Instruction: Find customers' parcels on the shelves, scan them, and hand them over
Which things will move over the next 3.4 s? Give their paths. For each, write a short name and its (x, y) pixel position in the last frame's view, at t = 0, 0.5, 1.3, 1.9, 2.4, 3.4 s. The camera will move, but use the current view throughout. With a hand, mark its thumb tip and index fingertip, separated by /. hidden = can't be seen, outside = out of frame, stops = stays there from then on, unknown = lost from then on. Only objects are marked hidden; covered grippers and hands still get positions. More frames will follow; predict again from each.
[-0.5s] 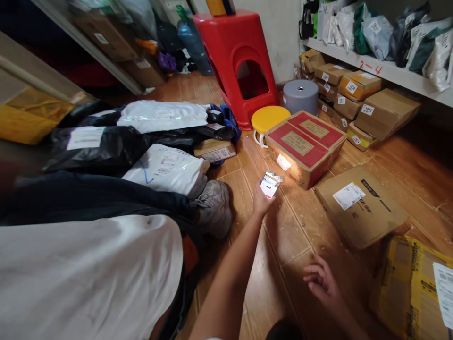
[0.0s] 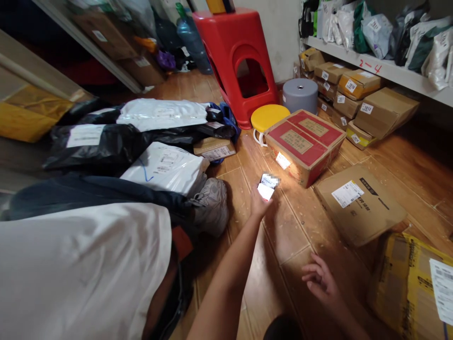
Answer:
smartphone: hidden (266, 186) (341, 238) (362, 256) stops
right hand: (309, 279)/(310, 259) (308, 280)/(309, 259) (364, 247)/(342, 225) (378, 291)/(356, 237) (382, 293)/(356, 237) (383, 293)/(356, 240)

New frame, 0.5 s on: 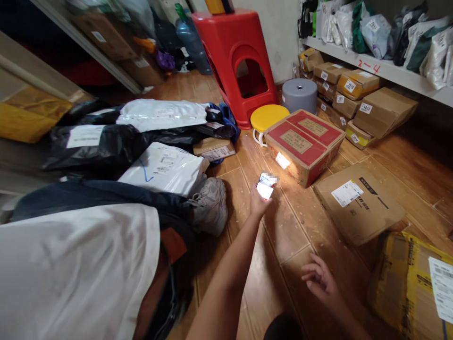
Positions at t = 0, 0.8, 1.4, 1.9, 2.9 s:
smartphone: (266, 186) (340, 236) (362, 254) stops
left hand: (270, 198)/(258, 184) (351, 261)/(329, 226) (351, 271)/(358, 248) (352, 275)/(359, 249) (352, 275)/(360, 252)
right hand: (308, 279)/(309, 259) (363, 245)/(341, 224) (377, 289)/(355, 236) (381, 290)/(355, 235) (381, 290)/(356, 239)

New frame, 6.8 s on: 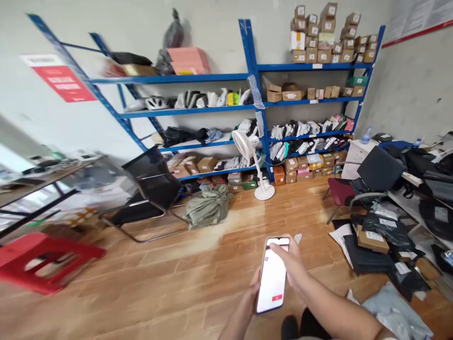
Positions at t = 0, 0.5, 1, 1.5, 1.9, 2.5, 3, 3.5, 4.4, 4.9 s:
smartphone: (273, 274) (295, 178) (291, 151) (280, 138) (279, 134) (280, 132) stops
left hand: (266, 280)/(270, 258) (289, 177)/(291, 177) (286, 151)/(289, 152) (276, 137)/(280, 142) (275, 134)/(278, 136) (277, 130)/(280, 132) (277, 129)/(279, 131) (278, 130)/(280, 130) (279, 134)/(281, 131) (278, 131)/(281, 131)
right hand: (271, 243)/(278, 242) (298, 170)/(298, 166) (290, 147)/(292, 142) (282, 132)/(282, 131) (278, 131)/(281, 128) (280, 130)/(281, 128) stops

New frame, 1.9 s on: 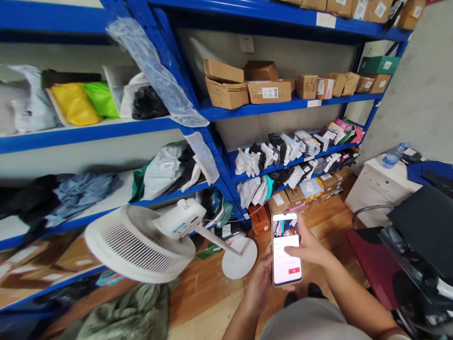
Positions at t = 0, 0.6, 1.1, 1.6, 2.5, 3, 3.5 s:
smartphone: (286, 248) (290, 236) (290, 234) (292, 233) (294, 230) (295, 227) (303, 214)
left hand: (274, 255)/(280, 235) (280, 242)/(284, 225) (281, 240)/(281, 222) (284, 243)/(284, 222) (291, 259)/(285, 220) (284, 238)/(285, 218) (299, 232)/(297, 217)
right hand: (285, 247)/(287, 215) (289, 234)/(288, 215) (299, 241)/(286, 224) (298, 240)/(288, 224) (304, 239)/(290, 220) (299, 239)/(291, 218) (322, 204)/(290, 213)

